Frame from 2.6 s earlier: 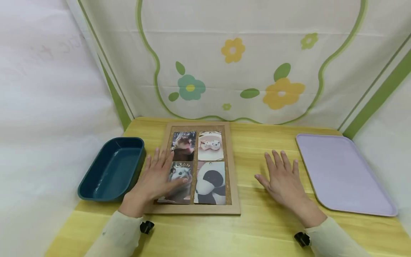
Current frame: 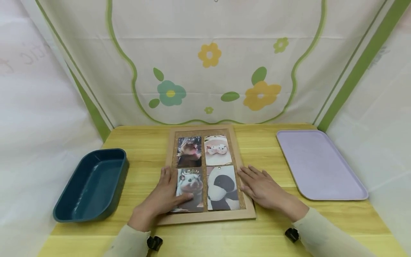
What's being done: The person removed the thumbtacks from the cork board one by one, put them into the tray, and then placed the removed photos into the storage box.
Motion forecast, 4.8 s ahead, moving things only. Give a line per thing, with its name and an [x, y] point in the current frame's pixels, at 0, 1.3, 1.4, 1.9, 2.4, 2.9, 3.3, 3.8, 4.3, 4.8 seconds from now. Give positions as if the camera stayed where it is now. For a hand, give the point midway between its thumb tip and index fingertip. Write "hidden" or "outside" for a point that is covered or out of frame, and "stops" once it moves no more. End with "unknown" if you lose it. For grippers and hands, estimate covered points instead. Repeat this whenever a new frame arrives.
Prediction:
lavender tray: [319, 163] [319, 163] [319, 163] [319, 163] [319, 163] [284, 152] [278, 154] [276, 155] stops
left hand: [182, 182] [182, 186] [181, 186] [179, 186] [176, 174] unknown
right hand: [240, 180] [240, 181] [240, 180] [239, 180] [257, 160] [264, 163] [258, 168] [255, 166] [240, 162] [194, 164]

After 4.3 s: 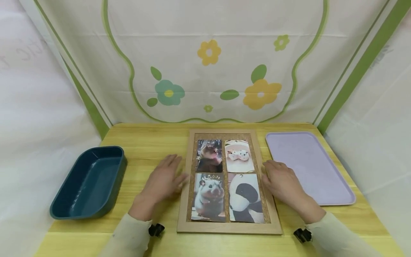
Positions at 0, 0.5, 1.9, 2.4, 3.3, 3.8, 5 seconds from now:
dark teal storage box: [90, 183] [90, 183] [115, 173] [128, 173] [126, 179] stops
left hand: [183, 166] [128, 159] [152, 162] [165, 166] [164, 174] [181, 167] [200, 160]
right hand: [265, 170] [216, 170] [194, 190] [198, 190] [199, 193] [206, 192] [235, 174]

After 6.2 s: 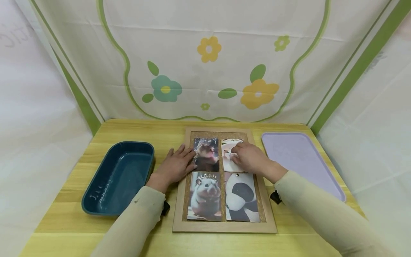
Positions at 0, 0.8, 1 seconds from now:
right hand: [232, 156] [221, 143] [216, 141]

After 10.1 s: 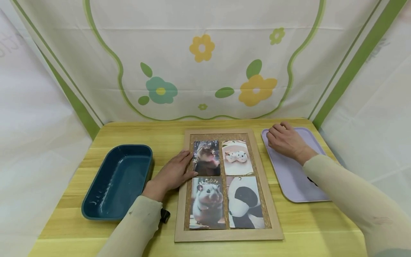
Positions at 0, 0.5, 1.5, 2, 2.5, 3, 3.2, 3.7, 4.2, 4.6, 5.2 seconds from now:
right hand: [274, 136] [286, 140] [287, 146] [287, 144] [289, 145] [290, 145] [291, 144] [289, 138] [270, 139] [250, 143] [228, 150]

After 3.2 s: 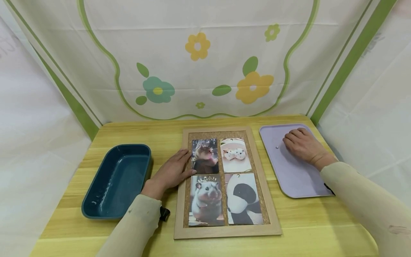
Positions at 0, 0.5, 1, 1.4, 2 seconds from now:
left hand: [192, 162] [193, 161] [189, 156] [187, 148] [187, 143]
right hand: [288, 141] [286, 135] [267, 136] [247, 141] [226, 148]

